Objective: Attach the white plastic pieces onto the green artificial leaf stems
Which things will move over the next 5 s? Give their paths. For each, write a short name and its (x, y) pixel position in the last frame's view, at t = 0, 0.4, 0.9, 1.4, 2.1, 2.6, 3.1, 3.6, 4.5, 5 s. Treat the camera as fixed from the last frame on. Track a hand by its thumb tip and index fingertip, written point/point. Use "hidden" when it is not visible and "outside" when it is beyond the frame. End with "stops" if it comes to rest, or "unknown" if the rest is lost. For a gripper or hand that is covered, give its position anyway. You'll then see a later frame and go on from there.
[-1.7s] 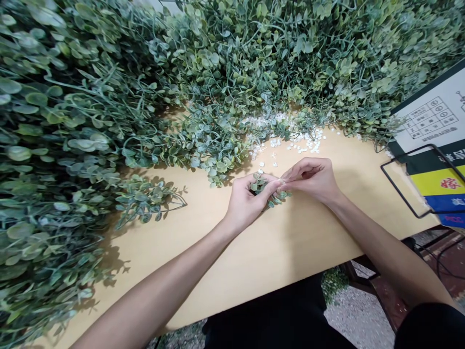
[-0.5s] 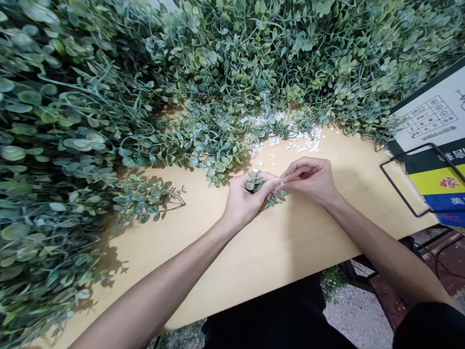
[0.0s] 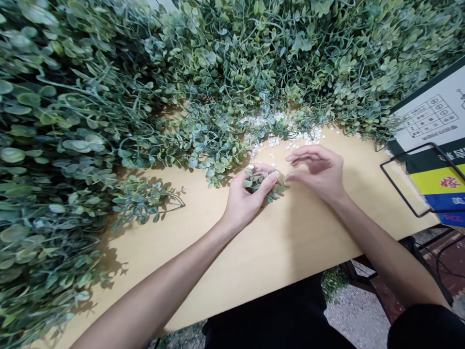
tiny white plastic piece: hidden hidden hidden hidden (308, 149) (292, 162) (284, 176) (282, 179) stops
left hand: (280, 175)/(275, 175) (289, 195)/(266, 165) (284, 180)/(269, 180) (289, 187)/(274, 180) (280, 176)/(273, 182) (278, 176)/(273, 184) (279, 172)/(270, 185) (280, 174)/(272, 185) (282, 174)/(277, 189) (280, 175)/(276, 189)
right hand: (286, 177)/(294, 156) (318, 147)/(315, 138) (318, 152)/(315, 146) (319, 149)/(315, 143) (318, 151)/(307, 155) (295, 170)/(294, 159) (287, 186)/(286, 172) (284, 188)/(284, 176) stops

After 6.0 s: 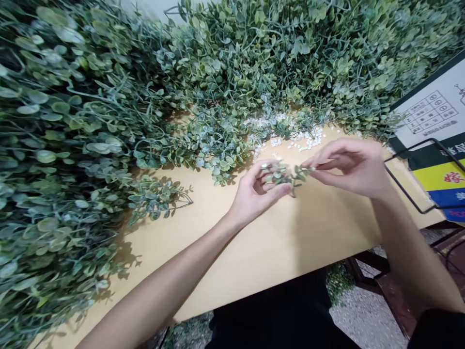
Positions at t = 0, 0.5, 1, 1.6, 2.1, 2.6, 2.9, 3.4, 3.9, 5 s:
small green leaf sprig: (281, 129) (281, 129) (288, 108) (256, 153) (275, 165) (280, 164) (274, 167) (272, 169) (275, 169) (279, 175)
left hand: (292, 187)/(279, 165) (278, 174)/(246, 138) (269, 169)/(251, 141) (268, 166)/(258, 158) (284, 182)/(267, 159) (283, 179)/(270, 163) (286, 182)/(260, 163) (282, 179)/(267, 160) (275, 177)/(261, 158) (273, 171)/(272, 168)
right hand: (316, 183)/(312, 164) (339, 180)/(333, 173) (304, 104)/(301, 112) (276, 181)/(276, 173) (315, 131)/(314, 130) (314, 139)/(308, 137) (318, 134)/(313, 133) (321, 134)/(316, 128) (322, 145)/(311, 135) (314, 138)/(307, 137)

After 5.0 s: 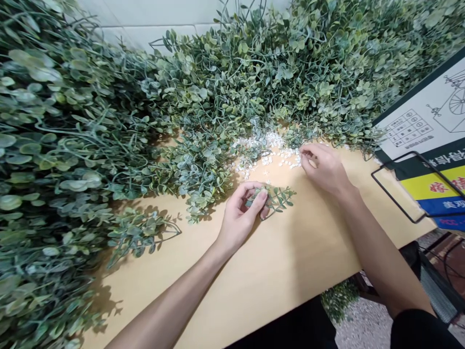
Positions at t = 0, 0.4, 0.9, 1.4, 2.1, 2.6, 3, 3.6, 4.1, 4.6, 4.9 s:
small green leaf sprig: (272, 199) (271, 201) (267, 214) (265, 222) (266, 223) (266, 223) (268, 223) (271, 216) (264, 196) (261, 194) (265, 199)
tiny white plastic piece: hidden (269, 178) (267, 189) (268, 194) (270, 195) (270, 197) (273, 199) hidden hidden hidden hidden
left hand: (265, 195)/(264, 190) (265, 191)/(266, 194) (262, 192)/(264, 204) (263, 192)/(264, 211) (266, 193)/(265, 213) (271, 197)/(270, 212) (273, 199)/(270, 214) (267, 194)/(267, 207) (278, 207)/(248, 193) (277, 205)/(259, 189) (270, 197)/(266, 193)
right hand: (305, 156)/(298, 155) (273, 182)/(275, 172) (270, 197)/(272, 180) (271, 205)/(272, 185) (272, 206)/(274, 188) (273, 207)/(277, 191) (275, 210)/(277, 194) (276, 195)/(279, 177) (310, 155)/(312, 158) (312, 154)/(311, 152) (318, 146)/(319, 145)

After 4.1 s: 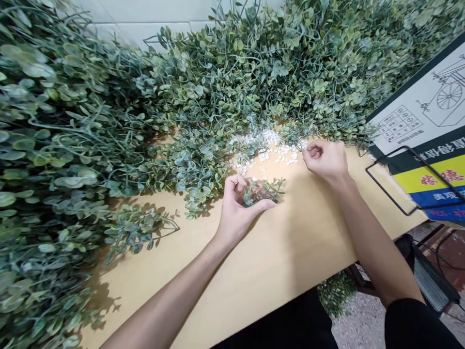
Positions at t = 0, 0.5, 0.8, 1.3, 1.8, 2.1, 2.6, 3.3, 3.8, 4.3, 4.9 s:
small green leaf sprig: (262, 192) (258, 190) (262, 195) (263, 196) (256, 195) (259, 196) (255, 196) (260, 203) (256, 201) stops
tiny white plastic piece: hidden hidden (314, 141) (269, 179) (271, 176) (271, 173) (267, 175) (273, 184) (267, 186) stops
left hand: (275, 202)/(245, 190) (274, 201)/(256, 186) (267, 193)/(263, 189) (273, 197)/(267, 187) (261, 188)/(257, 188) (268, 192)/(262, 185) (263, 188)/(260, 186) (267, 194)/(267, 196) (260, 189)/(260, 193) stops
right hand: (306, 153)/(307, 156) (308, 151)/(307, 149) (313, 143)/(314, 142) (272, 183)/(277, 169) (273, 182)/(276, 171) (274, 178)/(274, 170) (271, 178)/(268, 172) (276, 182)/(275, 176) (271, 193)/(271, 181) (269, 196)/(271, 182) (270, 197)/(272, 183)

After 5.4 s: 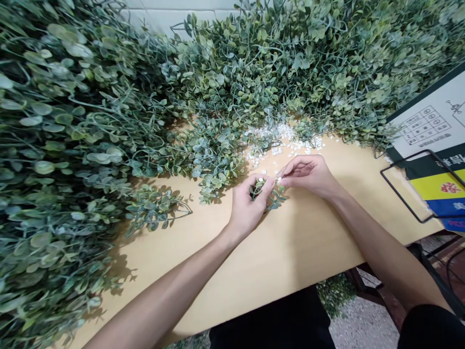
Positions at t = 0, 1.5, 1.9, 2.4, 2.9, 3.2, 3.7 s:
small green leaf sprig: (267, 193) (265, 193) (266, 193) (266, 185) (266, 182) (266, 184) (262, 183)
tiny white plastic piece: hidden hidden hidden hidden hidden (316, 145) (299, 150)
left hand: (277, 180)/(273, 185) (276, 179)/(272, 185) (278, 181)/(272, 187) (270, 177)/(268, 174) (285, 190)/(267, 170) (286, 187)/(272, 185) (280, 182)/(275, 181)
right hand: (282, 189)/(284, 175) (279, 190)/(287, 182) (278, 191)/(287, 182) (307, 144)/(312, 139) (319, 149)/(318, 143) (318, 150)/(315, 144) (300, 151)/(301, 144)

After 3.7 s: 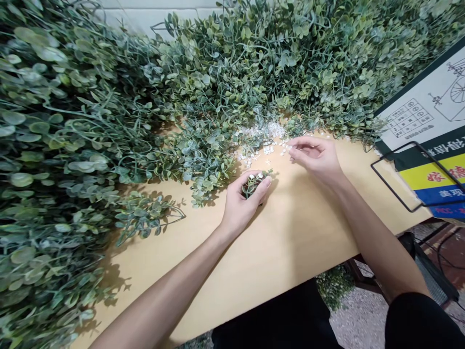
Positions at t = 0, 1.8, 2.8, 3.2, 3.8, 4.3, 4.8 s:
small green leaf sprig: (254, 183) hidden (250, 189) (250, 189) (259, 183) (391, 252) hidden
tiny white plastic piece: (289, 148) (272, 180) (272, 182) (272, 183) hidden hidden hidden
right hand: (290, 149)/(291, 142) (275, 191)/(273, 180) (275, 193)/(271, 182) (273, 191)/(271, 182) (276, 186)/(277, 176) (389, 199)/(394, 191) (306, 139)/(304, 137)

